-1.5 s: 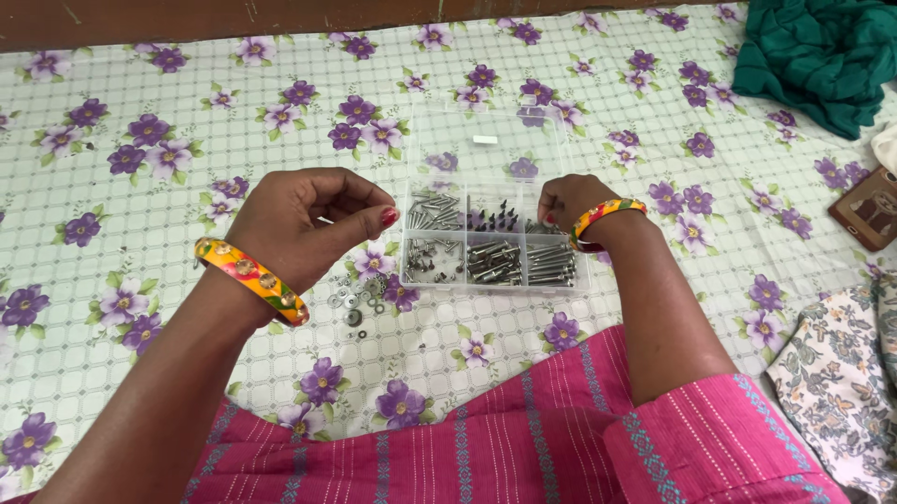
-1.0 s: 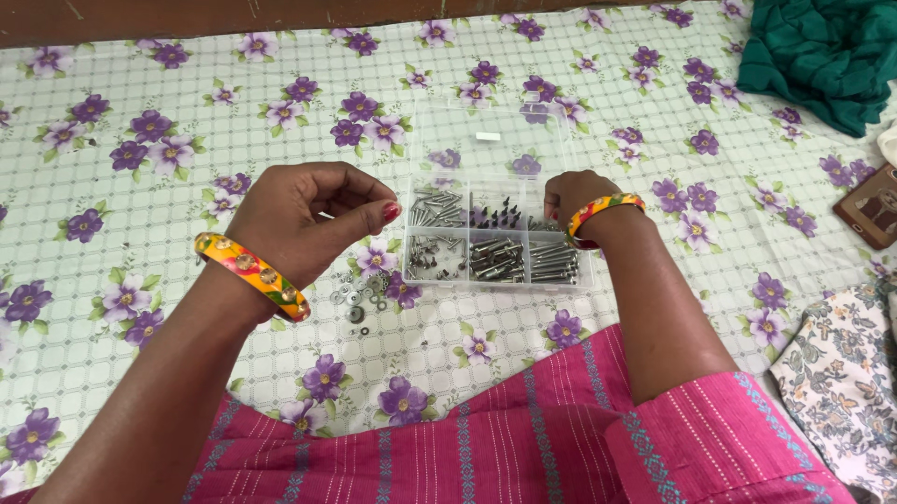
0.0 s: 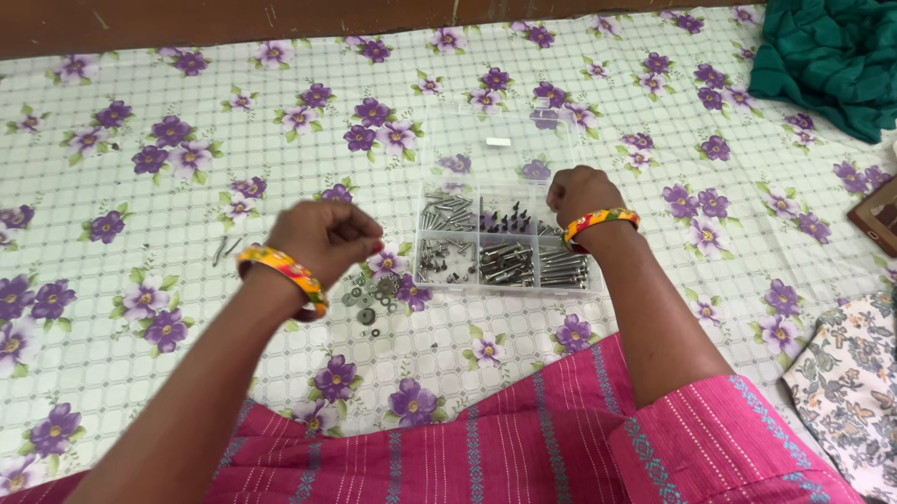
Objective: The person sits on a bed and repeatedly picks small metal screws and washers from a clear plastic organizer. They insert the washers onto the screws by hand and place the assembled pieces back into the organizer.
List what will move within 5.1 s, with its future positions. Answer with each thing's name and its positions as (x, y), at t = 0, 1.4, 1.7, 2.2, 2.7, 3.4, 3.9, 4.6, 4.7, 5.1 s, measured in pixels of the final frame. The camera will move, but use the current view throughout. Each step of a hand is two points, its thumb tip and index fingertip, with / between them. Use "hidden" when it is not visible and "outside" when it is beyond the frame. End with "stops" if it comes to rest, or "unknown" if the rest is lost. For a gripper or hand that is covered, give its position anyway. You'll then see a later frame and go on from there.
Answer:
left hand: (376, 248)/(374, 240) (426, 228)/(430, 220) (433, 224)/(437, 215) (433, 224)/(427, 219) (437, 216)/(440, 210) (436, 224)/(436, 216) (434, 235)/(438, 226) (438, 228)/(435, 223) stops
right hand: (570, 211)/(558, 209) (453, 232)/(440, 210) (457, 215)/(451, 208) (452, 230)/(447, 219) (462, 220)/(444, 208) (460, 219)/(454, 214) (458, 233)/(450, 218) (462, 225)/(457, 217) (453, 231)/(452, 220) (453, 225)/(450, 217)

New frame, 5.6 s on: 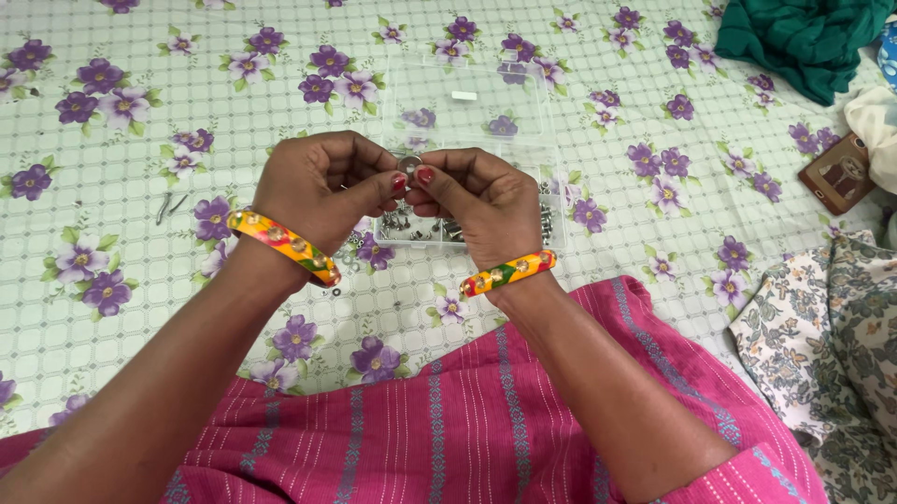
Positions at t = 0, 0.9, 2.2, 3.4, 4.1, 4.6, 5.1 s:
left hand: (394, 178)/(394, 169) (328, 263)/(319, 239) (350, 291)/(325, 236) (333, 241)/(333, 240) (400, 194)/(392, 184) (407, 191)/(411, 174) (395, 175)/(398, 167)
right hand: (427, 174)/(423, 162) (565, 172)/(562, 163) (560, 202)/(533, 173) (468, 210)/(451, 189) (421, 191)/(413, 187) (427, 181)/(429, 160) (416, 181)/(413, 169)

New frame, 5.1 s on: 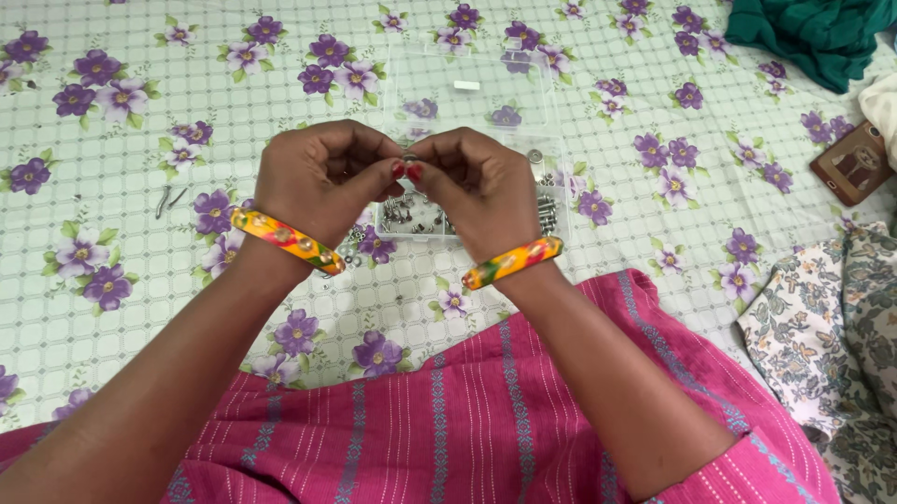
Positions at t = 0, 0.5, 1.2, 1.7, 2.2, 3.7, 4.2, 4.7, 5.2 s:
left hand: (395, 162)/(397, 154) (393, 163)/(397, 149) (393, 167)/(396, 154) (389, 163)/(389, 152) (393, 159)/(395, 148) (395, 165)/(389, 163) (394, 161)/(400, 154) (512, 172)/(500, 170) (527, 165)/(526, 149)
right hand: (415, 168)/(413, 156) (414, 167)/(413, 147) (418, 165)/(408, 158) (417, 167)/(412, 156) (419, 161)/(411, 154) (414, 167)/(409, 156) (422, 154)/(417, 145) (651, 78)/(649, 55) (695, 59)/(684, 45)

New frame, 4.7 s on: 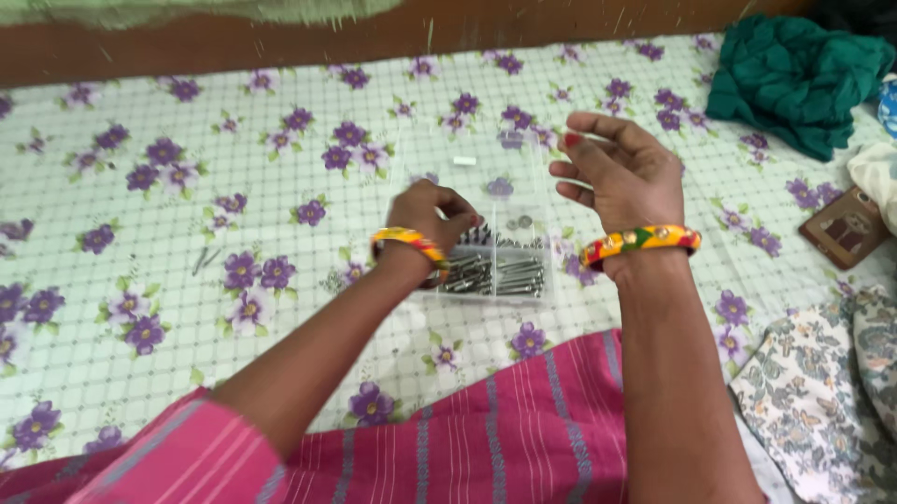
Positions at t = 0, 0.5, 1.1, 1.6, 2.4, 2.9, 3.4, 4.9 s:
left hand: (477, 220)/(467, 218) (499, 211)/(498, 197) (296, 291)/(287, 287) (308, 320)/(303, 308) (301, 298)/(314, 295) (229, 280)/(237, 270) (298, 307)/(289, 302) (219, 292)/(222, 260)
right hand: (574, 141)/(574, 121) (606, 126)/(600, 113) (537, 143)/(534, 139) (445, 249)/(449, 220) (395, 282)/(394, 257) (404, 280)/(403, 258) stops

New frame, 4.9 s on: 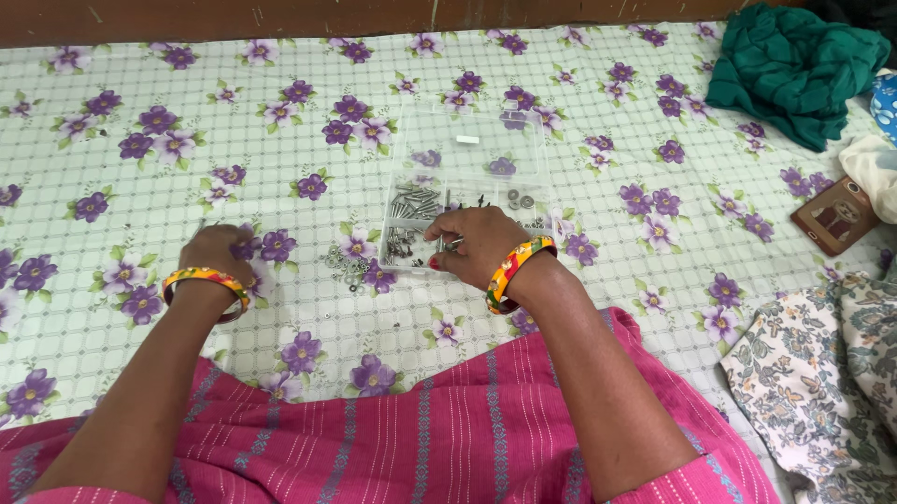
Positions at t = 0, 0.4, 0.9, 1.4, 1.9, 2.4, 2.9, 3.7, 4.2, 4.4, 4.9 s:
small silver washer: hidden hidden hidden hidden hidden hidden hidden hidden (304, 241) (289, 232) (250, 211)
left hand: (246, 268)/(251, 237) (283, 255)/(296, 249) (358, 292)/(355, 281) (362, 288)/(358, 282) (341, 264)/(346, 263) (365, 297)/(350, 292) (359, 276)/(345, 271) (354, 271)/(354, 260) (298, 241)/(306, 232) (249, 223)/(245, 210) (333, 272)/(322, 264)

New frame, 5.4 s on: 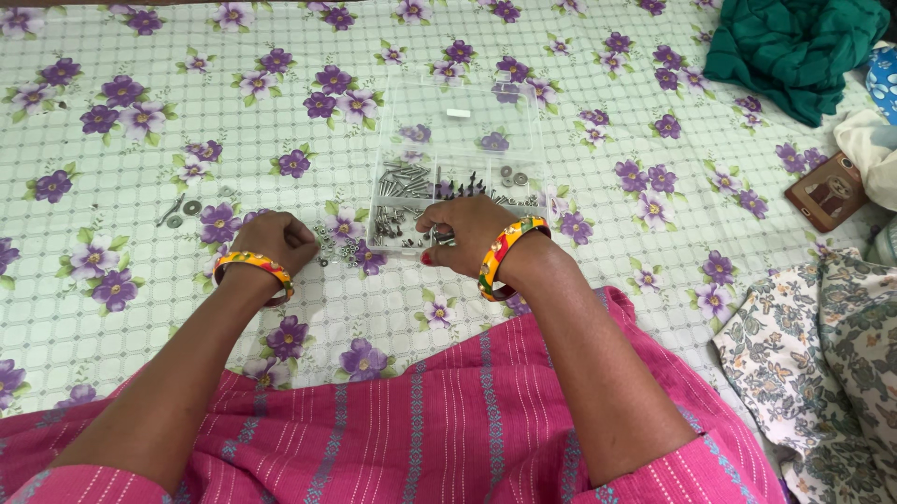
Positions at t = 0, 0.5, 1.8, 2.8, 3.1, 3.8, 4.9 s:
tiny metal washer: hidden hidden hidden hidden (325, 228) (379, 179) (387, 147)
left hand: (315, 251)/(305, 247) (211, 194)/(205, 181) (321, 251)/(322, 245) (330, 255)/(321, 247) (321, 233)/(321, 226) (377, 184)/(357, 150) (377, 148)/(374, 141)
right hand: (425, 261)/(423, 227) (426, 258)/(424, 224) (424, 256)/(423, 222) (424, 260)/(423, 226) (420, 250)/(420, 220) (395, 179)/(381, 171) (403, 152)/(396, 143)

